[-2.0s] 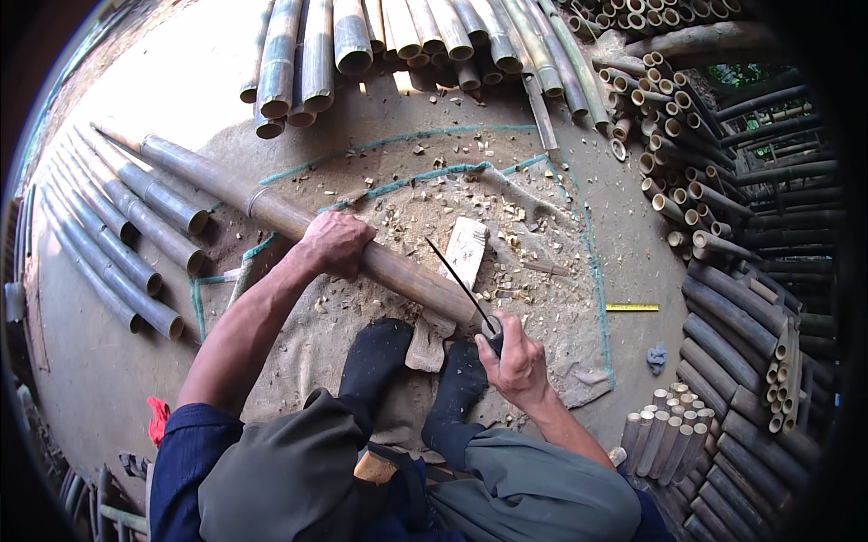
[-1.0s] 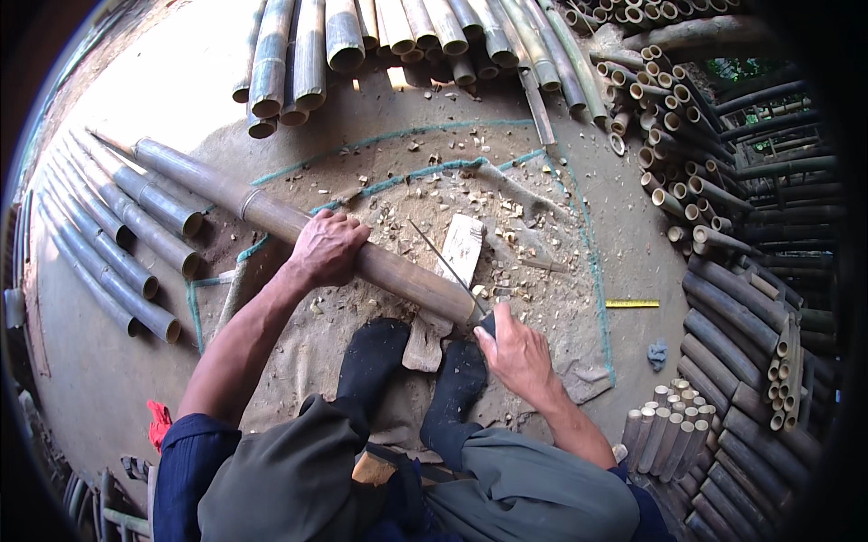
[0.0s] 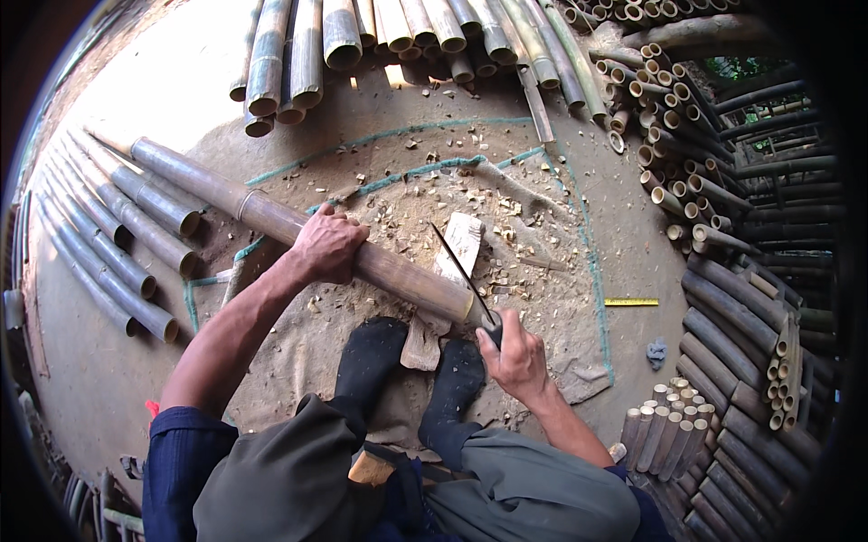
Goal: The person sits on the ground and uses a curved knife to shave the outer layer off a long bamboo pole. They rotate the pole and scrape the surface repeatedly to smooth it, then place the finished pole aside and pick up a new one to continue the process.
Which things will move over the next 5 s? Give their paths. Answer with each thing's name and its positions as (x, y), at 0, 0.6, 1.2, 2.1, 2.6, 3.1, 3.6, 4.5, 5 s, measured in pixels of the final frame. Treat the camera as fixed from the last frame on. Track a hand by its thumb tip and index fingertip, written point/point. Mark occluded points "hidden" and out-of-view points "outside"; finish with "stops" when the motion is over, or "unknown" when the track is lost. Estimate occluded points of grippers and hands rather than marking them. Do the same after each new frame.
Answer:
knife with black handle: (468, 280) (476, 285) (473, 283) (475, 274) (488, 296) (461, 271) (466, 286) (478, 287) (477, 275)
left hand: (341, 272)/(351, 244) (350, 255)/(355, 239) (350, 253)/(356, 233) (316, 273)/(357, 216) (301, 316)/(324, 253) (344, 283)/(354, 256) (346, 274)/(355, 252) (359, 259)/(364, 243) (353, 269)/(366, 238)

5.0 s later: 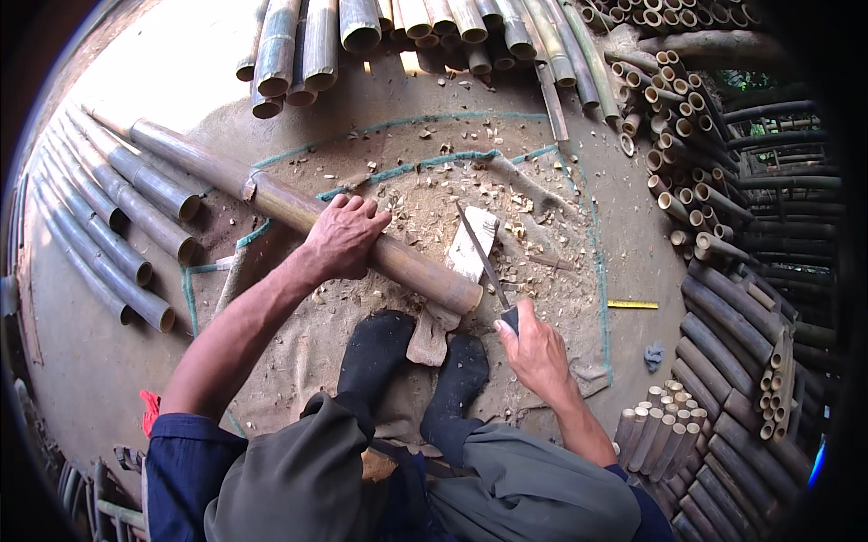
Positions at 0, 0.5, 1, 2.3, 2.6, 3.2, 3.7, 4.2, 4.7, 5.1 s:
knife with black handle: (490, 271) (468, 267) (473, 274) (467, 263) (473, 268) (482, 259) (498, 281) (477, 271) (493, 279) (490, 288)
left hand: (360, 258)/(375, 227) (353, 254)/(363, 235) (365, 247)/(371, 230) (368, 239)/(374, 221) (371, 242)/(377, 222) (352, 252)/(362, 229) (360, 244)/(366, 224) (368, 241)/(374, 222) (362, 242)/(375, 214) (353, 250)/(361, 229)

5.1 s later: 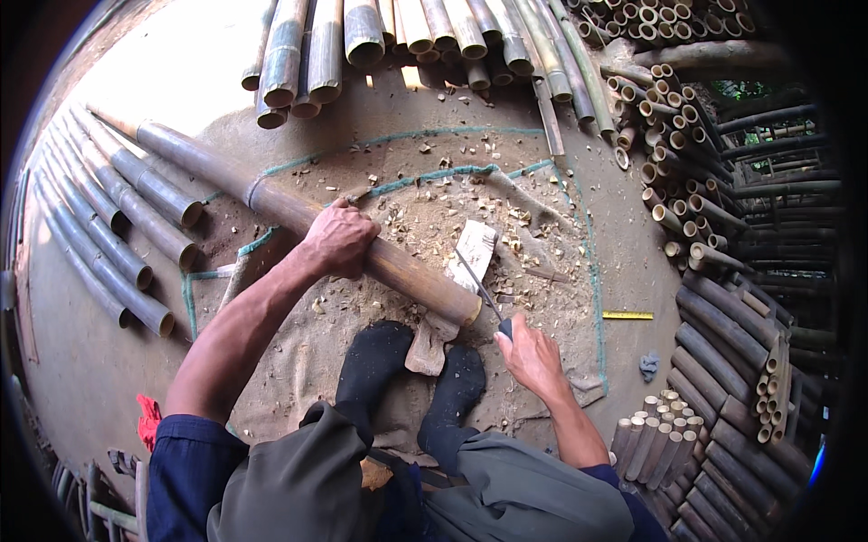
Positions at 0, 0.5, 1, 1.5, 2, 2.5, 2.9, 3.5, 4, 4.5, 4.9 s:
long brown bamboo pole: (287, 210) (282, 208) (280, 209) (286, 205) (282, 203) (297, 215) (200, 129) hidden hidden (527, 203) (332, 238)
knife with black handle: (486, 294) (461, 263) (480, 276) (473, 277) (518, 263) (684, 399) (652, 397) (537, 310) (583, 352) (657, 426) (676, 398)
left hand: (351, 258)/(359, 238) (356, 246)/(359, 233) (361, 243)/(362, 233) (365, 241)/(369, 225) (404, 321)/(412, 281) (204, 180)/(231, 194) (92, 66)/(136, 61) unknown
right hand: (498, 330)/(517, 322) (481, 329)/(504, 322) (490, 332)/(512, 321) (492, 331)/(511, 321) (472, 300)/(486, 297) (636, 403)/(637, 401) (618, 403)/(611, 399) (587, 384)/(579, 375) (595, 405)/(589, 396) (632, 426)/(627, 423) (650, 398)/(652, 396)

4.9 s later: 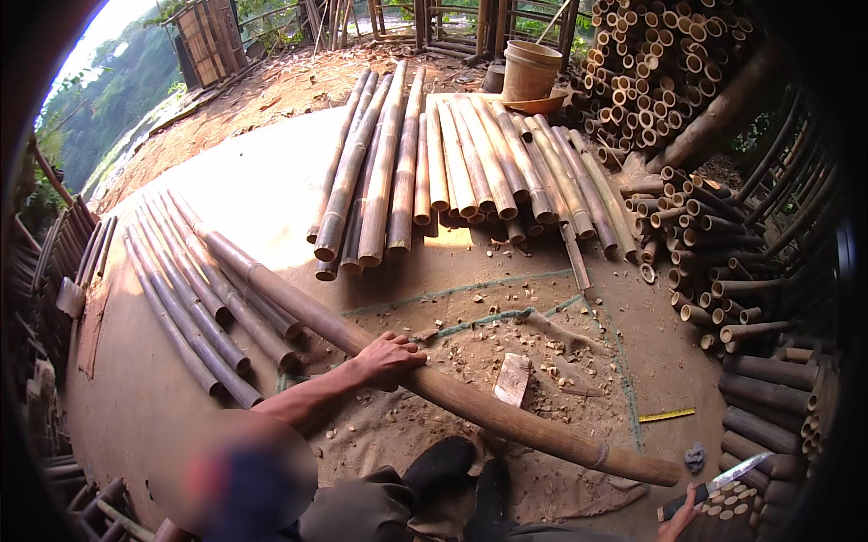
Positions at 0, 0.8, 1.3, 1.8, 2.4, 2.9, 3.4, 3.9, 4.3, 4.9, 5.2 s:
long brown bamboo pole: (404, 369) (379, 355) (378, 352) (369, 353) (359, 341) (367, 341) (364, 341) (364, 341) (365, 339) (368, 339) (367, 347)
knife with black handle: (719, 481) (671, 454) (670, 453) (564, 409) (521, 414) (523, 412) (510, 396) (515, 388) (510, 393) (525, 404) (517, 403)
left hand: (397, 377)/(417, 362) (370, 349)/(376, 340) (362, 354)/(371, 335) (407, 404)/(437, 372) (403, 388)/(419, 360) (416, 387)/(424, 365) (417, 384)/(423, 366) (419, 381)/(423, 366) (418, 381)/(423, 364) (427, 376)/(430, 363) (421, 382)/(426, 367)
right hand: (691, 488)/(696, 487) (639, 468)/(651, 465) (637, 469)/(649, 464) (541, 448)/(552, 444) (526, 460)/(539, 443) (529, 448)/(542, 439) (524, 442)/(538, 435) (523, 440)/(539, 431) (521, 441)/(540, 432) (535, 441)/(550, 437) (529, 450)/(542, 437)

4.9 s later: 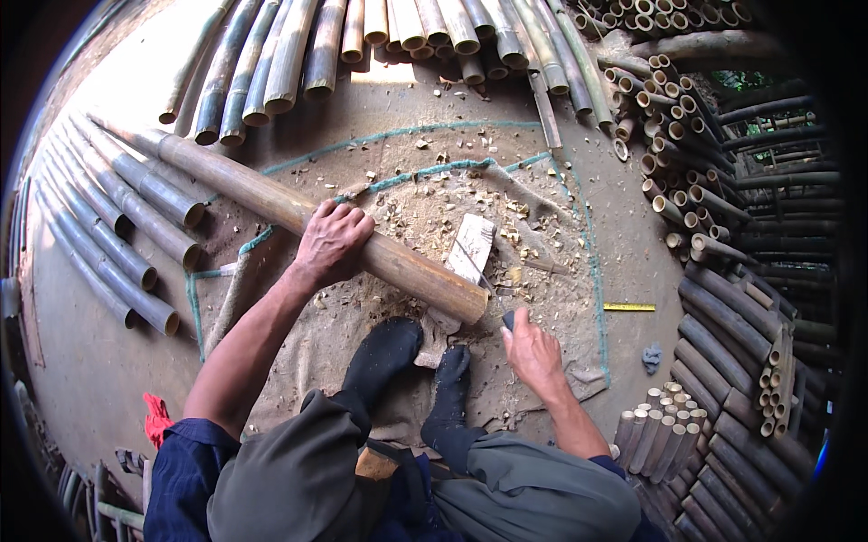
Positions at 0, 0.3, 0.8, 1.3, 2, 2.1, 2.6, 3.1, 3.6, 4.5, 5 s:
knife with black handle: (487, 283) (482, 287) (490, 292) (486, 298) (480, 288) (475, 296) (477, 279) (498, 301) (481, 287) (488, 298) (494, 287)
left hand: (363, 248)/(366, 231) (356, 257)/(361, 237) (346, 276)/(360, 246) (355, 261)/(362, 242) (361, 255)/(364, 242) (360, 254)/(363, 242) (360, 256)/(362, 241) (361, 253)/(369, 231) (338, 280)/(354, 248) (352, 263)/(362, 238) (354, 256)/(362, 231)
right hand: (500, 332)/(517, 327) (499, 349)/(515, 333) (499, 346)/(516, 337) (500, 342)/(516, 337) (494, 346)/(513, 338) (492, 345)/(510, 337) (494, 345)/(515, 336) (500, 347)/(518, 338) (495, 349)/(512, 339) (504, 337)/(520, 331) (508, 339)/(526, 334)

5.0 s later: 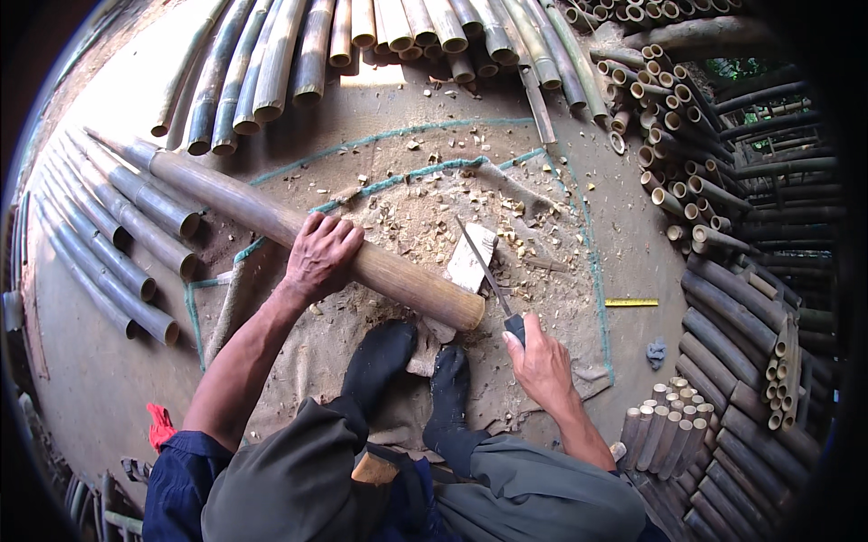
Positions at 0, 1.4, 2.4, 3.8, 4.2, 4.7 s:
knife with black handle: (494, 285) (482, 290) (474, 289) (486, 285) stops
right hand: (509, 338)/(528, 332) (495, 350)/(518, 339) (500, 342)/(516, 332) (508, 344)/(520, 334) (498, 345)/(517, 338) (497, 346)/(519, 336)

